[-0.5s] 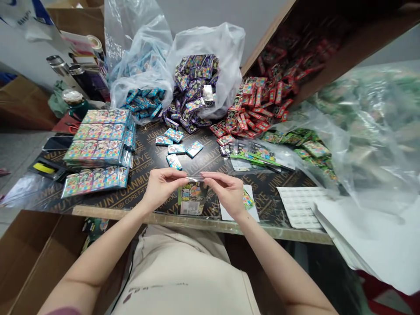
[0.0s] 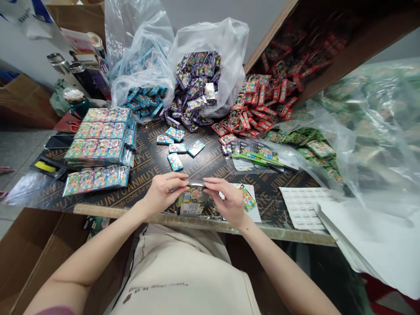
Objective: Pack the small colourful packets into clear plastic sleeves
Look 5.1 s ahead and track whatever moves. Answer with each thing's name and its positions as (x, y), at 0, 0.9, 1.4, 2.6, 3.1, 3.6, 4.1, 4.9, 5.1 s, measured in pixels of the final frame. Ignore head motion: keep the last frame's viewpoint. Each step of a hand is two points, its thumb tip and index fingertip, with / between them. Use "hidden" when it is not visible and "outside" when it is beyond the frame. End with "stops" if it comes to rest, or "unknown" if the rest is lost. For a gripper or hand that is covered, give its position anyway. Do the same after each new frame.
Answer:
clear plastic sleeve with printed card: (193, 199) (170, 189) (163, 183) (161, 186) (160, 183) (168, 181) (168, 182) (164, 185) (165, 185)
small blue packet: (196, 148) (198, 160) (193, 172) hidden hidden hidden hidden hidden hidden
small purple packet: hidden hidden hidden (193, 168) (197, 158) (193, 178) hidden hidden hidden
small red packet: (228, 138) (228, 138) (228, 138) (228, 138) (228, 138) (228, 138) (227, 139) (204, 169) (198, 178)
left hand: (188, 187)/(189, 188) (181, 206)/(197, 188) (180, 189)/(184, 167) (180, 192)/(182, 177) (178, 187)/(176, 155) (184, 189)/(184, 157) stops
right hand: (207, 190)/(202, 188) (198, 173)/(194, 150) (194, 185)/(191, 163) (200, 163)/(194, 156) (194, 170)/(201, 146) (193, 191)/(189, 165) (218, 142)/(225, 132) (203, 181)/(202, 158) (203, 186)/(196, 165)

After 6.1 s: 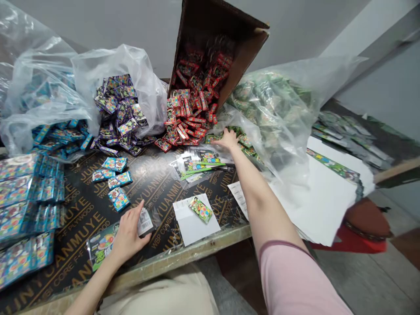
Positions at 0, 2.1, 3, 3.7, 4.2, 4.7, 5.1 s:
clear plastic sleeve with printed card: (121, 237) (123, 233) (111, 243) (95, 253) (104, 243) (109, 245) (103, 270)
small green packet: hidden hidden (220, 193) (128, 234) (147, 223) (123, 207) hidden
handful of green packets: (231, 136) (219, 177) stops
left hand: (146, 228)/(143, 201) (148, 227)/(148, 202) (148, 238)/(146, 209) (128, 236)/(129, 232) (123, 247)/(117, 210) (113, 224)/(119, 213) (111, 221)/(117, 210)
right hand: (213, 142)/(224, 130) (193, 113)/(203, 109) (210, 201)/(211, 179) (132, 247)/(127, 218) (149, 236)/(142, 209) (130, 204)/(143, 184) (135, 212)/(143, 191)

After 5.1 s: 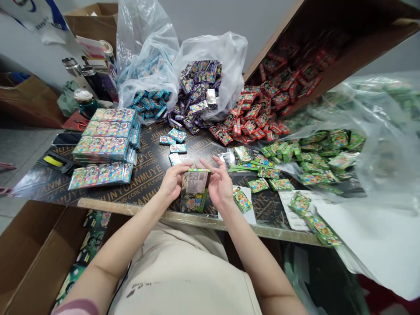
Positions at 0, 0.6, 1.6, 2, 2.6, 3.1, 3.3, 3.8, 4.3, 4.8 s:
clear plastic sleeve with printed card: (195, 190) (200, 190) (205, 192) (203, 193) (200, 193) (169, 184) (164, 185) (188, 184) (181, 191) (180, 190)
left hand: (191, 167)/(192, 163) (200, 168)/(195, 166) (201, 175)/(205, 177) (202, 174)/(202, 177) (203, 175)/(202, 175) (179, 185)/(184, 172) (177, 200)/(190, 185) (187, 171)/(187, 166) (184, 178)/(186, 174) (188, 177)/(184, 174)
right hand: (210, 167)/(214, 157) (206, 167)/(208, 167) (226, 185)/(226, 187) (230, 170)/(234, 172) (200, 173)/(203, 171) (221, 183)/(222, 182) (221, 184)/(220, 186) (223, 169)/(226, 171) (186, 172)/(194, 174) (183, 171)/(191, 173)

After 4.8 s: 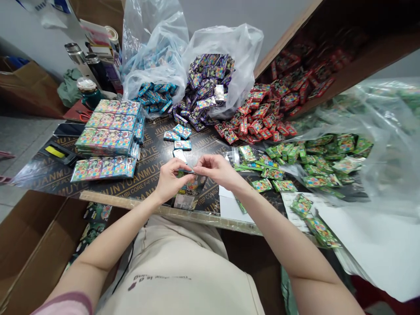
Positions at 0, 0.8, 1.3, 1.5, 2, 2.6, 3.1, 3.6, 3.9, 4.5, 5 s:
clear plastic sleeve with printed card: (189, 188) (101, 168) (102, 168) stops
clear plastic sleeve with printed card: hidden hidden hidden hidden (284, 146) (194, 186) (193, 196) (196, 185) (204, 168) (202, 188) (202, 188)
left hand: (195, 175)/(191, 171) (116, 180)/(119, 170) (134, 179)/(134, 167) (155, 180)/(159, 170) (184, 177)/(190, 165) (200, 180)/(212, 177) (202, 189)/(204, 179) (193, 168)/(187, 178) (196, 174)/(193, 172) (199, 175)/(200, 175) (201, 167)/(208, 169)
right hand: (191, 169)/(198, 171) (225, 172)/(223, 170) (263, 171)/(265, 160) (261, 164)/(262, 153) (290, 148)/(285, 146) (216, 163)/(215, 155) (204, 179)/(205, 158) (198, 178)/(196, 172) (200, 187)/(201, 184) (224, 164)/(211, 166) (218, 168)/(215, 169)

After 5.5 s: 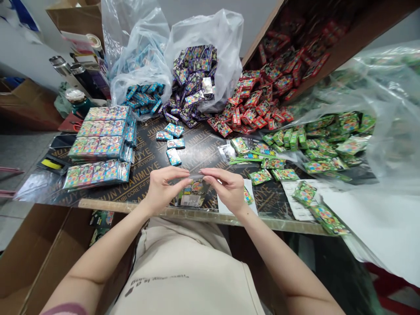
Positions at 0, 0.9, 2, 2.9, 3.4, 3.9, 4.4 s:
clear plastic sleeve with printed card: (193, 192) (162, 176) (151, 183) (160, 178) (163, 179) (164, 180) (168, 173)
small blue packet: (174, 157) (174, 157) (195, 164) (190, 177) (194, 177) (193, 178) (191, 172)
left hand: (192, 180)/(192, 178) (139, 170)/(137, 168) (173, 188)/(174, 171) (180, 189)/(182, 160) (184, 189)/(189, 166) (185, 191)/(190, 162) (187, 185)/(188, 155)
right hand: (204, 176)/(200, 175) (181, 166)/(180, 147) (193, 176)/(194, 153) (192, 189)/(189, 169) (196, 189)/(192, 168) (197, 190)/(189, 171) (194, 186)/(198, 158)

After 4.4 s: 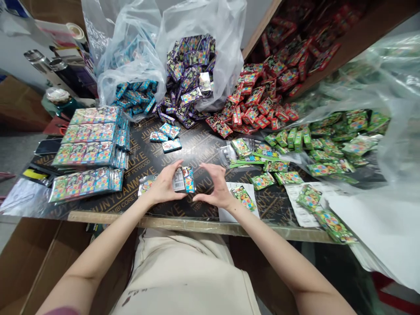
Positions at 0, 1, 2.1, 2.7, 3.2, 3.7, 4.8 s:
clear plastic sleeve with printed card: (163, 183) (162, 186) (157, 191) (163, 193) (166, 199) stops
small purple packet: hidden (199, 138) (188, 202) (200, 190) (193, 193) hidden hidden
small red packet: hidden hidden hidden hidden hidden (227, 131) (205, 186)
left hand: (185, 194)/(185, 161) (185, 194)/(188, 177) (189, 191)/(187, 185) (174, 200)/(174, 168) (177, 206)/(173, 170) (179, 203)/(181, 181) (181, 208)/(184, 179)
right hand: (192, 196)/(196, 166) (199, 146)/(195, 137) (187, 213)/(194, 180) (199, 197)/(205, 178) (195, 208)/(204, 179) (227, 138)/(234, 129) (202, 197)/(204, 174)

